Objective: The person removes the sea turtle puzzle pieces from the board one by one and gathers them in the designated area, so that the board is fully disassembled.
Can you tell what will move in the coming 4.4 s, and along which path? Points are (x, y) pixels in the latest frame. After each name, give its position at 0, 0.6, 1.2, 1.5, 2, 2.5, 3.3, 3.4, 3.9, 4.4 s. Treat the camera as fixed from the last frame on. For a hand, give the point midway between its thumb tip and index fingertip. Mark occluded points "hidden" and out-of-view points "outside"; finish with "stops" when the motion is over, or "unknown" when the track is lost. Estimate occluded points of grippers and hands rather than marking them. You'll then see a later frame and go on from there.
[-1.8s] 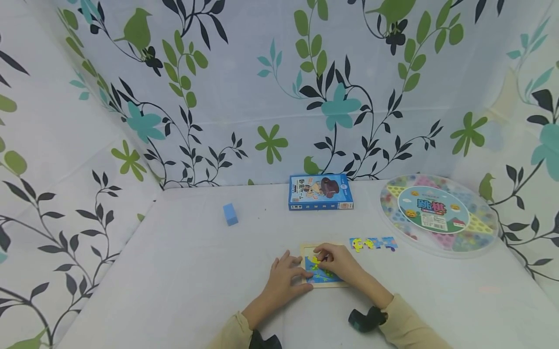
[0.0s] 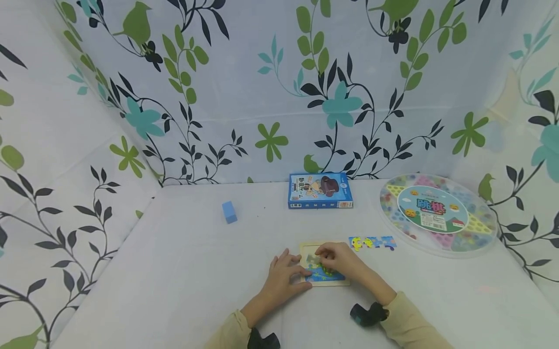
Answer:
blue and yellow puzzle piece: (313, 261) (313, 264) (333, 259) (354, 262) (360, 266) (361, 265) stops
right hand: (313, 257) (313, 260) (335, 254) (352, 258) (358, 262) (361, 261) (362, 261) (357, 258) (316, 258) (316, 257)

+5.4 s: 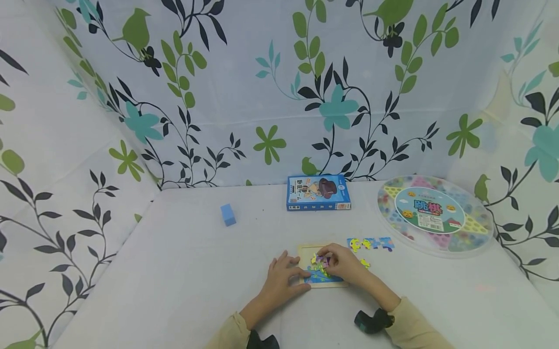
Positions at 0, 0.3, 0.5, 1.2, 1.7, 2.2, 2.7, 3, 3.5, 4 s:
yellow, green and purple puzzle piece: (320, 263) (319, 262) (320, 262) (321, 263) (359, 253) (377, 261) (377, 262) (378, 262) (377, 262) hidden
right hand: (317, 261) (316, 259) (316, 259) (318, 259) (353, 250) (376, 259) (375, 262) (376, 263) (375, 263) (347, 254)

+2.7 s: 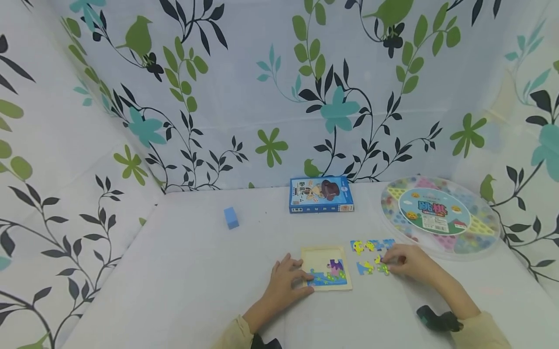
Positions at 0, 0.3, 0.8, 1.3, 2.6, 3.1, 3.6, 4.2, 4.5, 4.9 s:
purple and blue puzzle piece: (335, 266) (335, 266) (335, 266) (335, 266) (335, 264) (336, 262) (367, 252) (399, 263) stops
right hand: (379, 265) (380, 266) (379, 265) (351, 257) (329, 266) (332, 263) (360, 253) (396, 263) stops

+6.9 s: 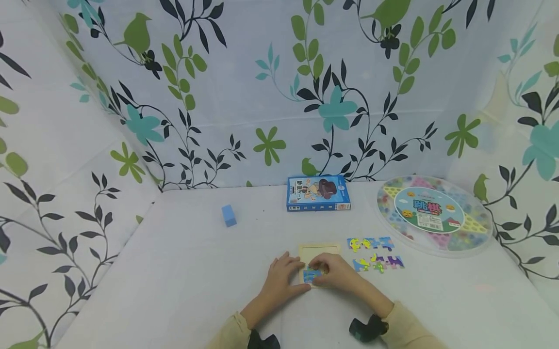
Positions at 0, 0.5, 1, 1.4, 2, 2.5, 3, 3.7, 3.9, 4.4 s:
blue corner puzzle piece: (311, 275) (311, 276) (311, 276) (310, 275) (311, 275) (312, 273) (314, 274) (338, 267) (350, 273) (367, 285)
right hand: (306, 272) (304, 273) (304, 273) (305, 273) (305, 272) (306, 271) (308, 271) (333, 265) (344, 270) (362, 283)

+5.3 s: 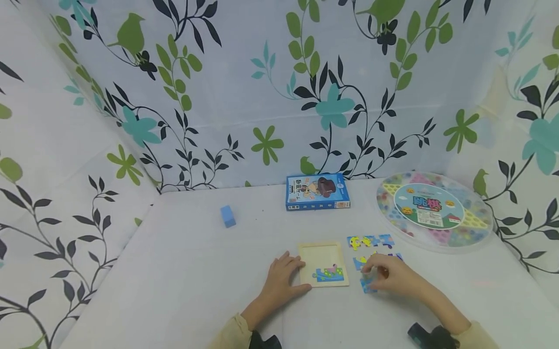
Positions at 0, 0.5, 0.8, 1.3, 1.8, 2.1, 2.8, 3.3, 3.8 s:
blue and green puzzle piece: (323, 274) (323, 274) (323, 275) (323, 275) (323, 275) (322, 275) (324, 276) (339, 271) (377, 274)
right hand: (358, 278) (321, 271) (320, 272) (320, 276) (320, 276) (321, 275) (321, 275) (338, 267) (377, 271)

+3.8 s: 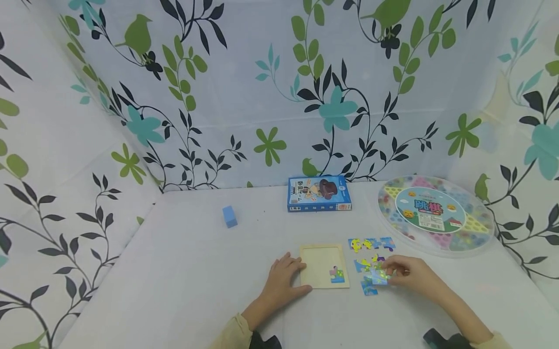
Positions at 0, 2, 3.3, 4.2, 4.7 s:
blue and green puzzle piece: (377, 276) (388, 285) hidden hidden (388, 284)
pink, green and blue corner puzzle piece: (337, 275) (337, 275) (336, 275) (342, 270) (383, 266)
right hand: (378, 273) (388, 283) (331, 273) (336, 268) (375, 266)

